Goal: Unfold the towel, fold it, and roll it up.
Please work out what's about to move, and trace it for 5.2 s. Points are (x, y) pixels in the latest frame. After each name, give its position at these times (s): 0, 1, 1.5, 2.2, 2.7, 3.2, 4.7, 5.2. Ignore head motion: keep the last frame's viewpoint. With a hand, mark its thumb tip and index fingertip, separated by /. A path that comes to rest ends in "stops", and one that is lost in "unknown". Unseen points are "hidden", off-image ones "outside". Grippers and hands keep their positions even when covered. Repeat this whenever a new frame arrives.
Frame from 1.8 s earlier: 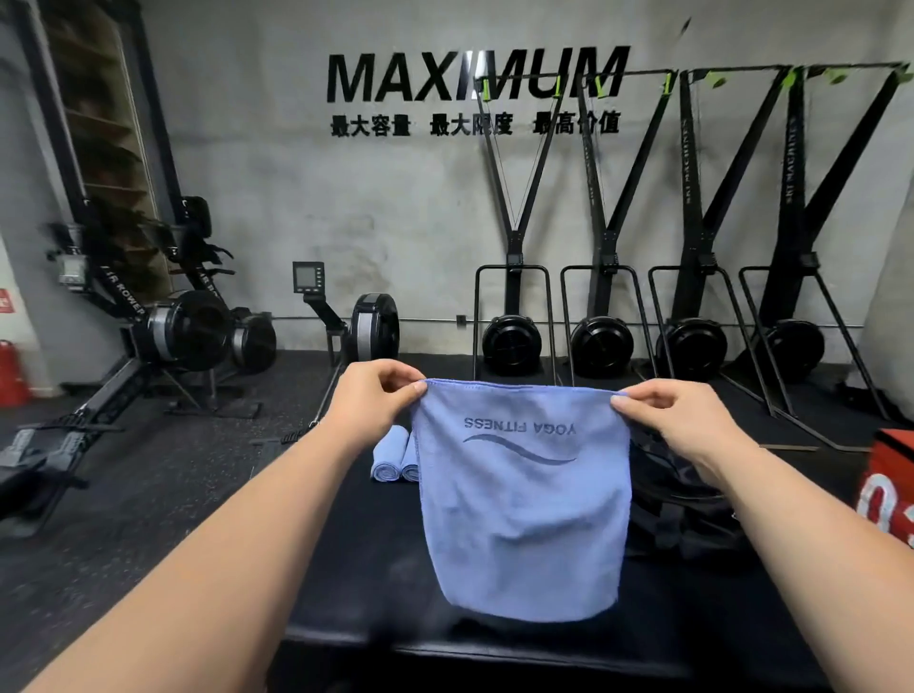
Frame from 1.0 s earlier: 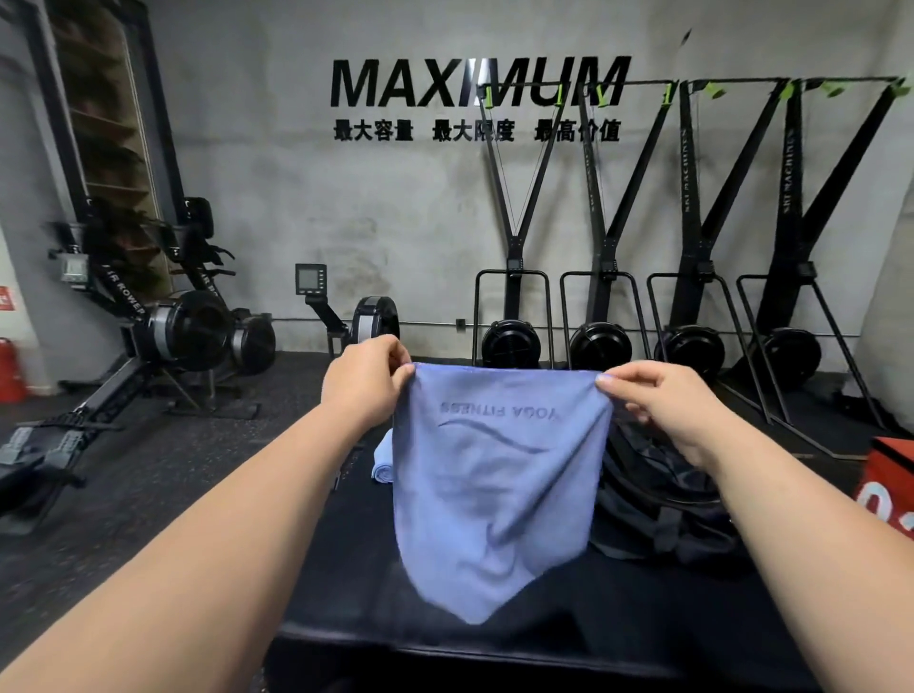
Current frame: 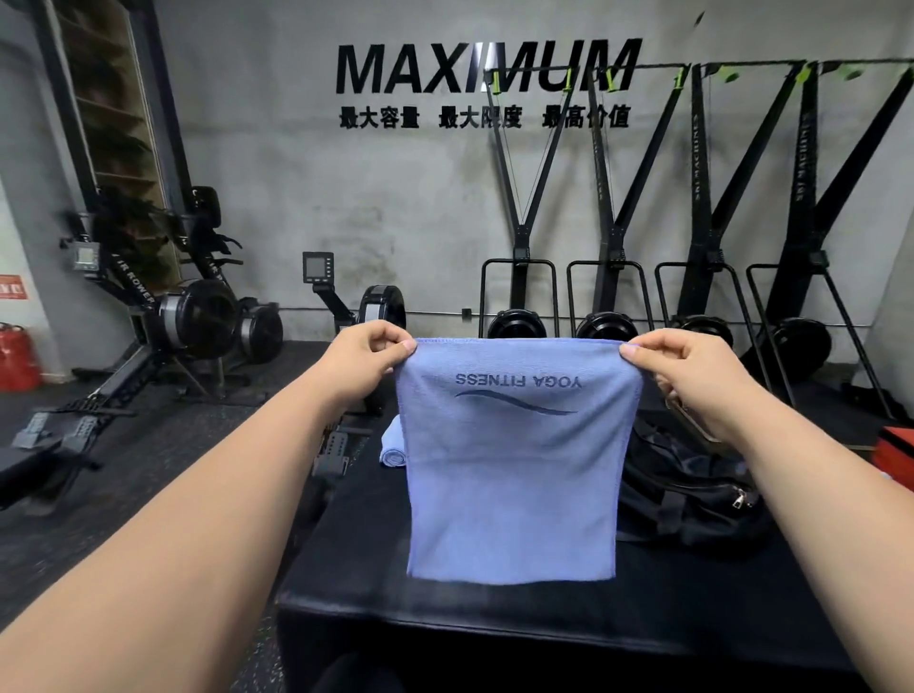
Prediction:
light blue towel: (514, 457) (524, 531) (506, 583) (505, 566) (502, 544) stops
left hand: (412, 345)/(409, 351) (420, 411)/(426, 412) (426, 492)/(430, 499) (485, 532)/(464, 506) (485, 510)/(465, 486) (488, 545)/(477, 519) (430, 621)/(437, 609) (424, 600)/(424, 597)
right hand: (624, 351)/(628, 354) (620, 416)/(624, 418) (587, 500)/(584, 506) (512, 529)/(529, 508) (510, 505)/(527, 486) (505, 532)/(517, 514) (594, 622)/(594, 607) (592, 641)/(589, 613)

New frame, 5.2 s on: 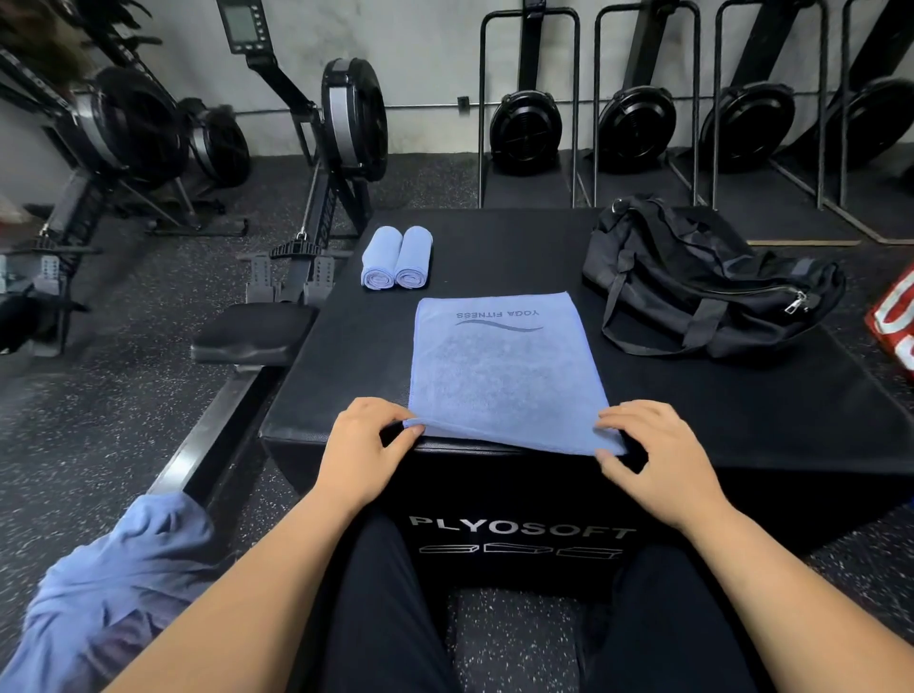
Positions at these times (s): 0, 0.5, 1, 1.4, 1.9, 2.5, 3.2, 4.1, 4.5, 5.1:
light blue towel: (504, 372) (506, 363) (510, 391) (508, 374) (507, 363) (501, 357) (505, 360) (503, 365) (504, 366) (513, 361)
left hand: (417, 427)/(417, 425) (406, 417)/(413, 416) (396, 402)/(401, 420) (412, 347)/(411, 346) (415, 343)/(417, 325) (423, 360)/(417, 323) (410, 387)/(414, 348) (492, 364)/(477, 330) (500, 372)/(475, 332) (482, 374)/(464, 341)
right hand: (601, 457)/(600, 431) (617, 438)/(614, 425) (628, 404)/(634, 407) (593, 341)/(602, 336) (594, 351)/(584, 328) (594, 349)/(578, 318) (598, 386)/(591, 365) (512, 361)/(519, 331) (512, 367)/(526, 332) (506, 370)/(513, 341)

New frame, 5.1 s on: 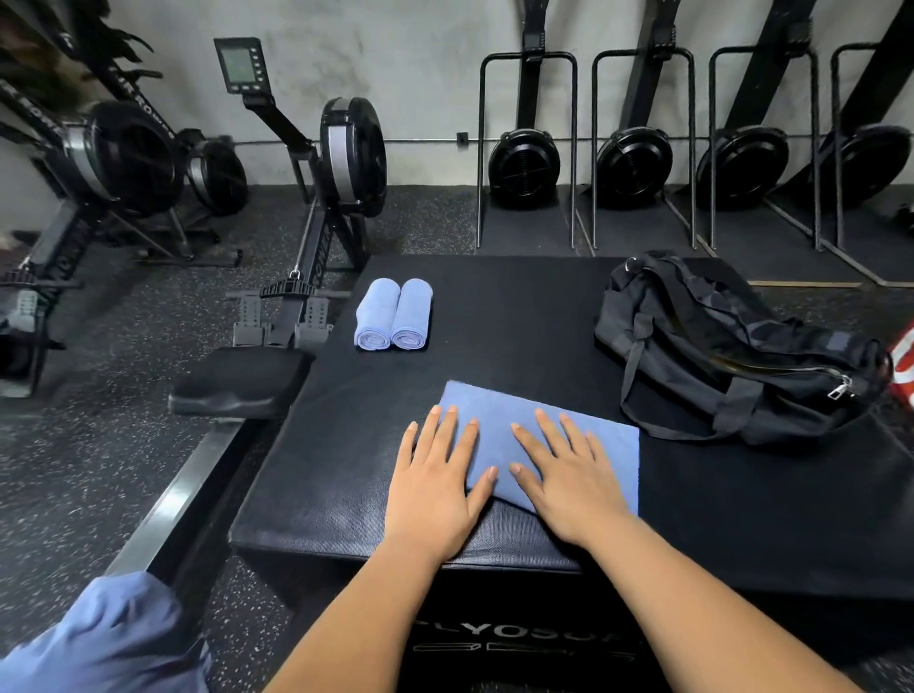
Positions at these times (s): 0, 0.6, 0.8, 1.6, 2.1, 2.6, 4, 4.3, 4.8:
light blue towel: (526, 450) (528, 433) (524, 429) (524, 439) (526, 440) (527, 442) (521, 439) (521, 434) (524, 448)
left hand: (490, 467)/(469, 423) (477, 459)/(467, 420) (484, 472)/(483, 432) (474, 508)/(477, 499) (484, 531)/(477, 499) (476, 507)/(477, 494) (477, 516)/(467, 491) (469, 488)/(466, 487) (469, 491)/(466, 486)
right hand: (518, 461)/(523, 422) (512, 445)/(527, 410) (499, 444)/(517, 412) (567, 531)/(568, 491) (584, 512)/(582, 504) (585, 506)/(589, 502) (584, 517)/(588, 489) (589, 490)/(589, 479) (587, 494)/(602, 487)

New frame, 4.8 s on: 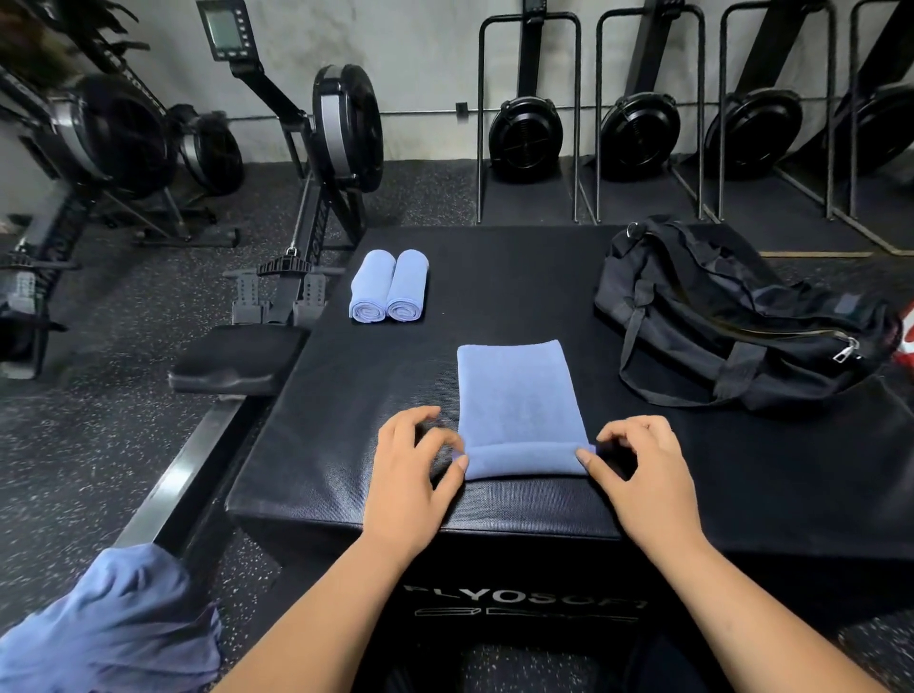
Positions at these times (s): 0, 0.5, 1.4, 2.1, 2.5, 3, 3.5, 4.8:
light blue towel: (520, 414) (519, 409) (522, 424) (523, 418) (525, 433) (523, 430) (525, 427) (512, 432)
left hand: (464, 458)/(461, 453) (469, 468)/(466, 444) (464, 452)/(458, 441) (468, 456)/(463, 433) (465, 449)/(455, 454) (462, 448)/(455, 425) (471, 452)/(458, 426) (500, 448)/(489, 412)
right hand: (583, 459)/(598, 452) (577, 465)/(583, 442) (583, 460)/(595, 446) (582, 455)/(584, 430) (586, 446)/(591, 453) (594, 448)/(591, 429) (582, 449)/(587, 423) (532, 441)/(534, 448)

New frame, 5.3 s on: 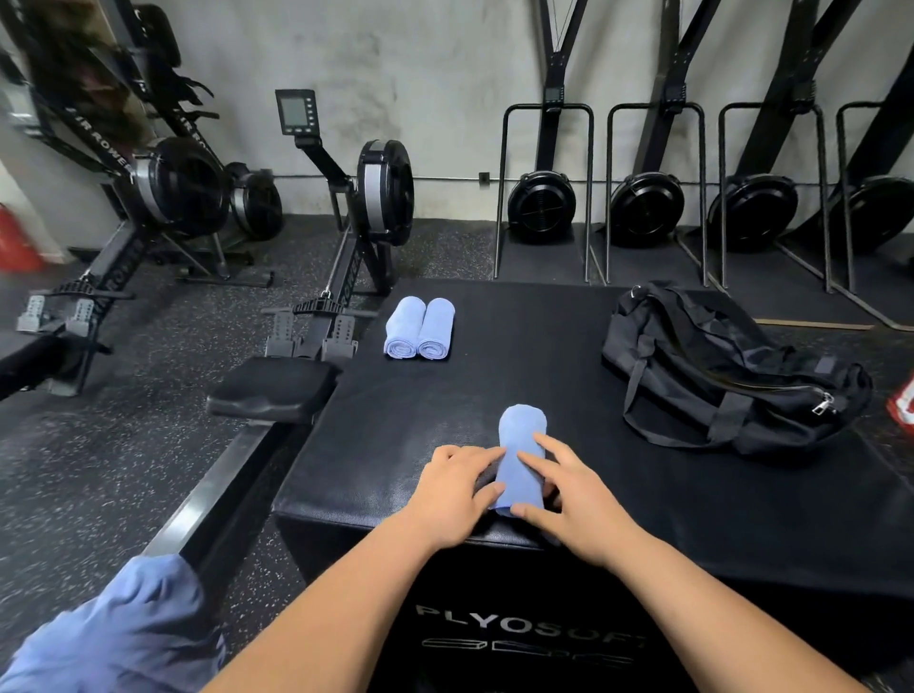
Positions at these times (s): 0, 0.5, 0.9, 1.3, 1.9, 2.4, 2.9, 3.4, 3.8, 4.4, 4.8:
light blue towel: (521, 457) (502, 418) (481, 369) (473, 342) (466, 327) stops
left hand: (498, 482)/(501, 444) (478, 441)/(478, 413) (459, 392)/(454, 367) (447, 367)/(440, 341) (450, 363)/(437, 337) (448, 362)/(435, 333) (431, 362)/(418, 336) (344, 381)/(320, 340) (222, 472)/(192, 426) (100, 669)/(66, 626) outside
right hand: (514, 508)/(522, 452) (494, 453)/(497, 412) (476, 395)/(474, 370) (470, 361)/(466, 344) (455, 352)/(456, 335) (452, 352)/(454, 332) (442, 353)/(453, 330) (365, 372)/(382, 336) (249, 453)/(270, 399) (99, 617)/(129, 543) outside/(81, 635)

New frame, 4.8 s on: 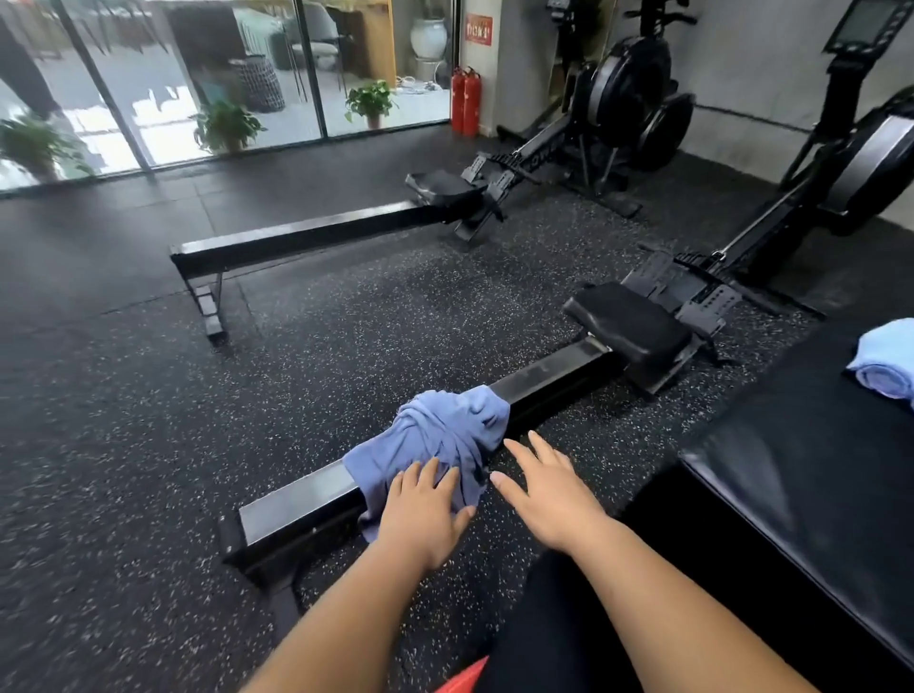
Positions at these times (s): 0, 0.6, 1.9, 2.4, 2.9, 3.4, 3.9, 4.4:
light blue towel: (440, 440) (440, 440) (444, 449) (449, 434) (465, 419) (579, 399) (729, 396) outside
left hand: (473, 502)/(454, 461) (439, 508)/(424, 471) (426, 450)/(421, 421) (419, 415)/(418, 377) (460, 368)/(454, 342) (601, 350)/(593, 344) (855, 308)/(845, 304) outside
right hand: (496, 473)/(509, 436) (453, 471)/(463, 447) (460, 412)/(449, 398) (458, 361)/(446, 358) (488, 328)/(484, 324) (697, 301)/(690, 292) outside outside

